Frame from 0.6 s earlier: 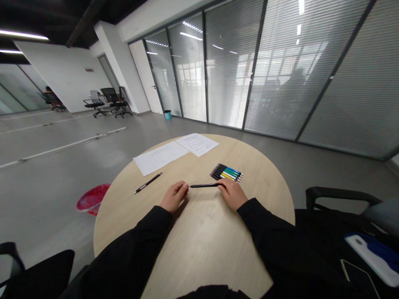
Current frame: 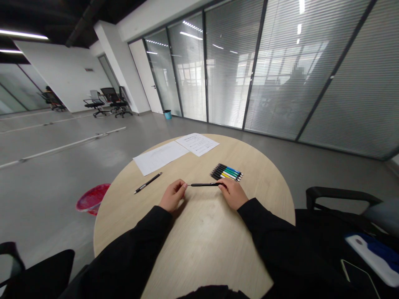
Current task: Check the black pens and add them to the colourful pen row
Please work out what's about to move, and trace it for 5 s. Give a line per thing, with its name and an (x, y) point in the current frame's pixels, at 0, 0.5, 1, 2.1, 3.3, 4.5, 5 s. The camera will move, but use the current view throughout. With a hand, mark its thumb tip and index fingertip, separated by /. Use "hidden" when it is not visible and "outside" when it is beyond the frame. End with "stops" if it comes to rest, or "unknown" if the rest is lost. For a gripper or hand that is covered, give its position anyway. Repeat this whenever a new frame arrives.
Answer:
left hand: (188, 185)/(185, 191) (188, 184)/(185, 195) (188, 184)/(188, 184) (188, 186)/(188, 186) (185, 192)/(187, 190) (179, 181)/(178, 184) (182, 183)/(182, 186)
right hand: (220, 186)/(216, 185) (220, 186)/(215, 186) (220, 185)/(216, 185) (221, 185)/(217, 185) (222, 185)/(218, 184) (220, 185)/(217, 184) (216, 198)/(211, 198)

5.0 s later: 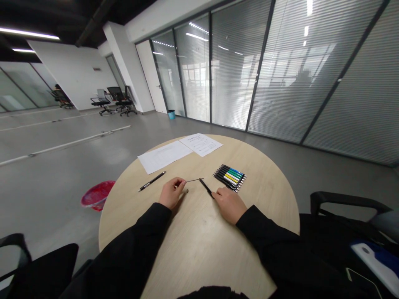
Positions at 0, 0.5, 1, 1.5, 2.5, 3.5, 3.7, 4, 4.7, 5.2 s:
black pen barrel: (207, 189) (205, 189) (205, 189) (205, 189) (205, 189) (208, 186) (208, 186) (211, 182) stops
thin ink refill: (193, 180) (199, 184) (201, 185) (200, 192) (200, 193) (200, 193) (200, 193) (201, 194) (205, 196) (185, 177)
left hand: (186, 182)/(185, 185) (189, 185)/(189, 187) (189, 184)/(190, 186) (185, 182)/(186, 183) (184, 188)/(185, 184) (181, 184)/(184, 184) (188, 186)/(190, 185) (195, 190)/(198, 190) (199, 194)/(199, 198) (178, 181)/(181, 182)
right hand: (219, 199)/(213, 198) (214, 186)/(211, 182) (213, 187)/(214, 191) (209, 198)/(211, 201) (213, 191)/(215, 196) (214, 192)/(216, 194) (216, 192)/(218, 193) (218, 188)/(219, 189) (218, 186)/(217, 187) (221, 185)/(216, 183)

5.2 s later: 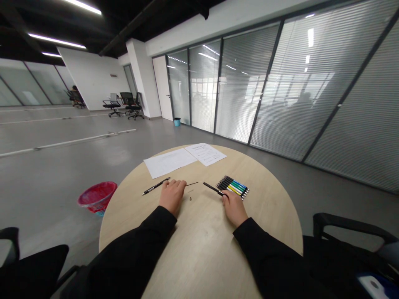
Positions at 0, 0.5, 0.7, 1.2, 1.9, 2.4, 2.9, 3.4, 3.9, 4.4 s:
black pen barrel: (214, 189) (214, 189) (214, 189) (213, 190) (212, 192) (209, 195) stops
left hand: (183, 188)/(186, 190) (183, 187)/(184, 189) (183, 187)/(186, 190) (183, 188)/(186, 190) (191, 192)/(193, 185) (192, 191)/(194, 194) (193, 193)/(195, 196) stops

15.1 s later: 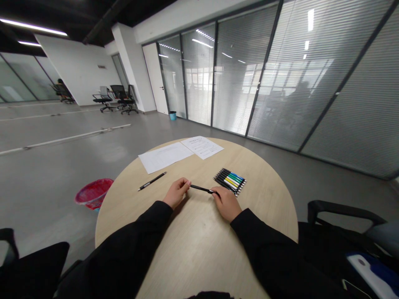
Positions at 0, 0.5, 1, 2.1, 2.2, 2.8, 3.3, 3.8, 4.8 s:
left hand: (192, 182)/(188, 188) (193, 182)/(189, 188) (193, 183)/(190, 188) (191, 182)/(184, 194) (191, 182)/(185, 194) (192, 183)/(188, 193) (192, 185)/(186, 194) (191, 182)/(184, 196) (193, 188)/(192, 187)

